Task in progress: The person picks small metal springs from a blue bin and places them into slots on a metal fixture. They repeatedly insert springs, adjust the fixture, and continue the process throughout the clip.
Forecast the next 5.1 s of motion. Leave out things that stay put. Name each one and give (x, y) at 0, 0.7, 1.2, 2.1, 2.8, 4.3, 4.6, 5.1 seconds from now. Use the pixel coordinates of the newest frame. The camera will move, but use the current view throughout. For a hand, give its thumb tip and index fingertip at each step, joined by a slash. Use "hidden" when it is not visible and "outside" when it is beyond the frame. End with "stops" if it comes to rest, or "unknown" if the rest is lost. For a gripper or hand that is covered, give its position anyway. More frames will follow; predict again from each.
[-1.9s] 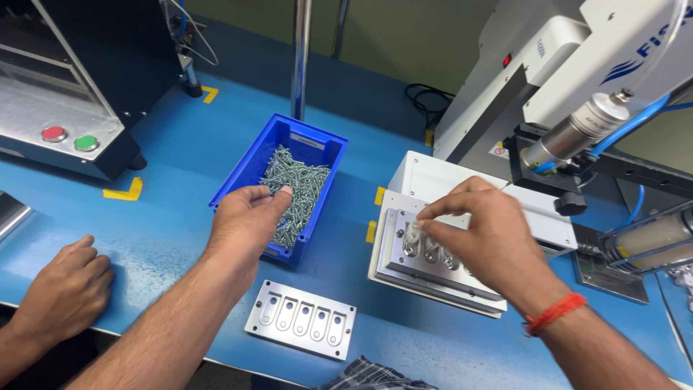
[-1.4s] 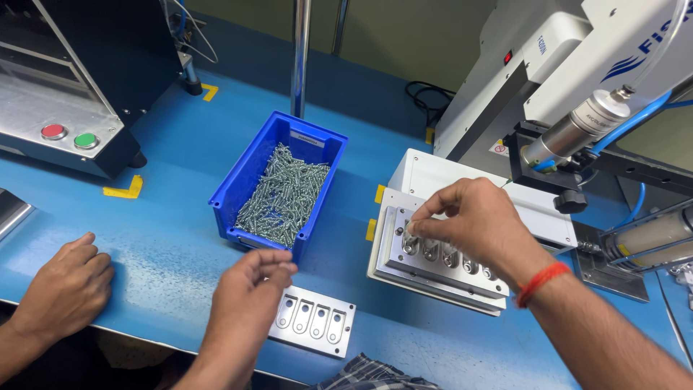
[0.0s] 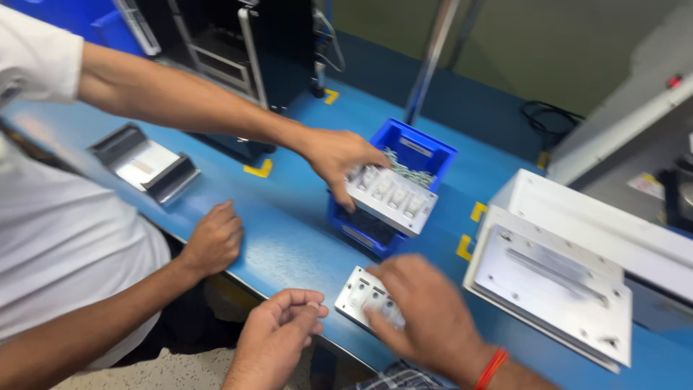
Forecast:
empty metal fixture plate: (370, 302) outside outside outside hidden hidden hidden hidden
metal fixture plate with white parts: hidden outside outside (617, 277) (683, 278) stops
left hand: (316, 306)/(321, 303) (410, 298)/(410, 299) (460, 299)/(446, 269) (481, 361)/(506, 275) (491, 366)/(496, 276) (379, 221)/(383, 210) (375, 221)/(389, 194) (372, 212)/(369, 202)
right hand: (371, 313)/(373, 273) outside/(672, 363) outside (536, 322)/(549, 237) outside outside outside outside

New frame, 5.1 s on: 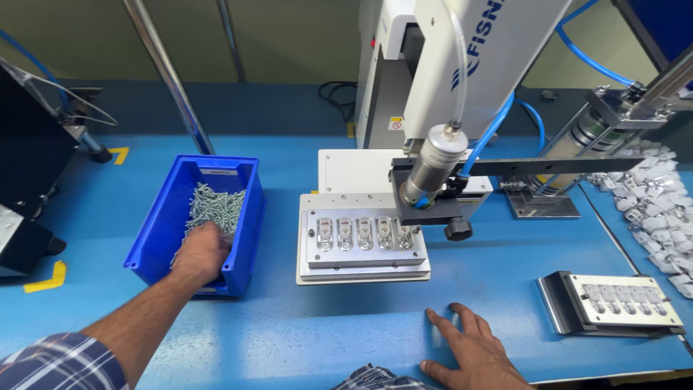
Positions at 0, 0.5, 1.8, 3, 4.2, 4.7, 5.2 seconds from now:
bunch of small metal springs: hidden (199, 234) (198, 218) (199, 240) (236, 338) (300, 302) (407, 256)
left hand: (224, 246)/(218, 237) (190, 231)/(205, 225) (187, 206)/(198, 204) (216, 239)/(219, 237) (254, 338)/(249, 342) (313, 306)/(302, 307) (423, 263)/(424, 264)
right hand: (424, 365)/(433, 320) (424, 369)/(434, 319) (417, 376)/(433, 316) (404, 363)/(405, 361) (291, 289)/(307, 306) (306, 307)/(309, 301) (471, 252)/(460, 238)

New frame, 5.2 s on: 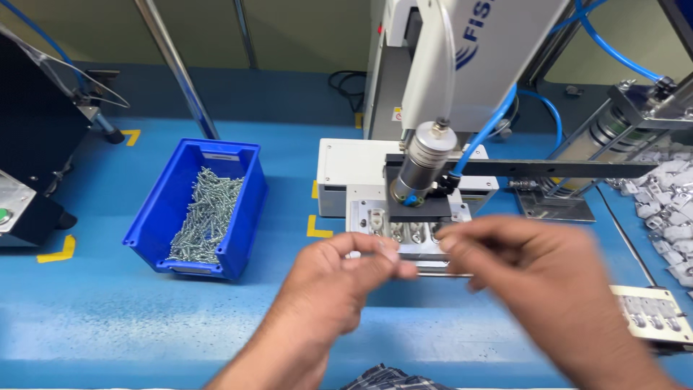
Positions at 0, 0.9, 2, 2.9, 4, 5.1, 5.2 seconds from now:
bunch of small metal springs: (384, 251) (460, 261) (349, 304) (308, 270) (319, 264) (291, 251) (286, 257)
left hand: (399, 259)/(402, 260) (459, 266)/(471, 283) (359, 301)/(370, 277) (319, 280)/(311, 182) (323, 233)/(344, 245) (290, 223)/(306, 230) (289, 231)/(305, 233)
right hand: (453, 251)/(445, 235) (496, 245)/(483, 233) (462, 221)/(467, 213) (336, 264)/(340, 256) (336, 240)/(325, 213) (363, 211)/(369, 202) (357, 220)/(362, 211)

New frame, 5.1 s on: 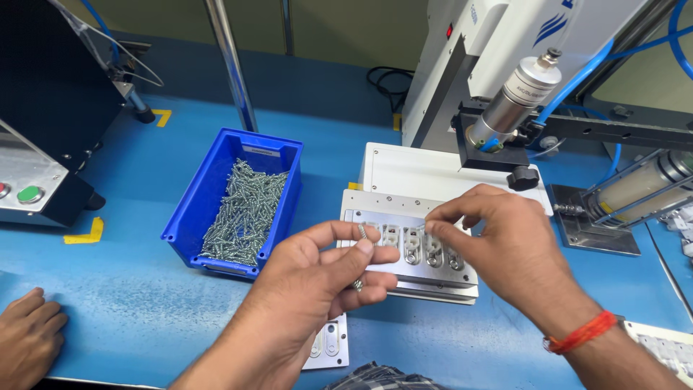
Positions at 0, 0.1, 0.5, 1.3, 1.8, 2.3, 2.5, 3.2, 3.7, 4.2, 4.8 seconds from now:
bunch of small metal springs: (360, 265) (354, 271) (356, 277) (321, 294) (340, 265) (359, 270) (359, 270) (340, 242) (306, 298) (311, 292) (301, 303)
left hand: (365, 236)/(373, 244) (364, 245)/(371, 246) (365, 261)/(373, 257) (333, 284)/(338, 268) (350, 279)/(337, 250) (362, 276)/(359, 248) (357, 271)/(348, 245) (338, 241)/(335, 221) (304, 291)/(306, 273) (305, 286)/(310, 268) (294, 295)/(307, 279)
right hand: (428, 229)/(432, 219) (418, 237)/(423, 228) (410, 241)/(433, 219) (401, 233)/(405, 223) (379, 245)/(381, 229) (371, 282)/(366, 268) (369, 282)/(372, 267) (396, 221)/(394, 216) (375, 233)/(379, 228) (376, 228)/(381, 222) (409, 283)/(399, 205)

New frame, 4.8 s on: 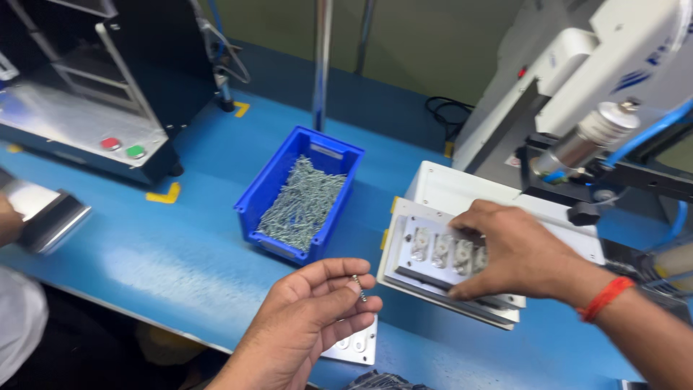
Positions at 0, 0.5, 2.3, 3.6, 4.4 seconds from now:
metal fixture plate with white parts: (457, 257) (293, 201) hidden (121, 213) (121, 213)
bunch of small metal springs: (358, 288) (295, 305) (384, 303) hidden hidden
left hand: (357, 278)/(365, 269) (284, 302)/(295, 285) (391, 290)/(392, 284) (391, 363)/(431, 272) (334, 334)/(336, 321)
right hand: (455, 296)/(455, 223) (296, 226)/(317, 193) unknown

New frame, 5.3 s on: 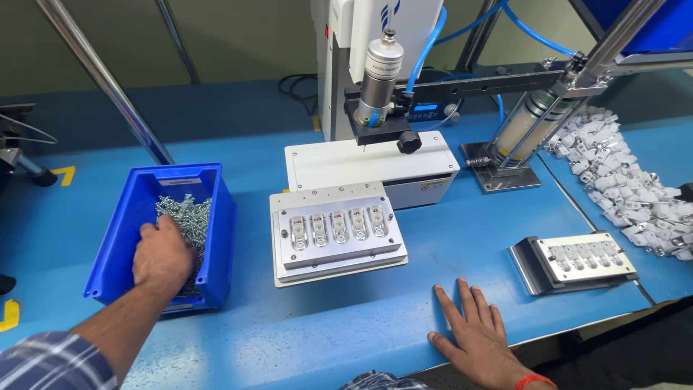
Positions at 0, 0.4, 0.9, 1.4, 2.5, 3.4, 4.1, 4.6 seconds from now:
bunch of small metal springs: hidden (160, 243) (169, 230) (184, 218) (304, 206) (324, 215) (310, 246) (332, 228)
left hand: (189, 243)/(170, 227) (151, 224)/(166, 225) (163, 225)/(172, 213) (169, 206)/(184, 200) (315, 218)/(325, 220) (332, 219)/(343, 229) (305, 228)/(318, 237) (328, 224)/(338, 231)
right hand: (433, 336)/(439, 292) (429, 330)/(435, 289) (427, 328)/(435, 289) (431, 330)/(436, 295) (333, 214)/(328, 199) (464, 177)/(459, 172) (430, 198)/(425, 187) (423, 192)/(421, 179)

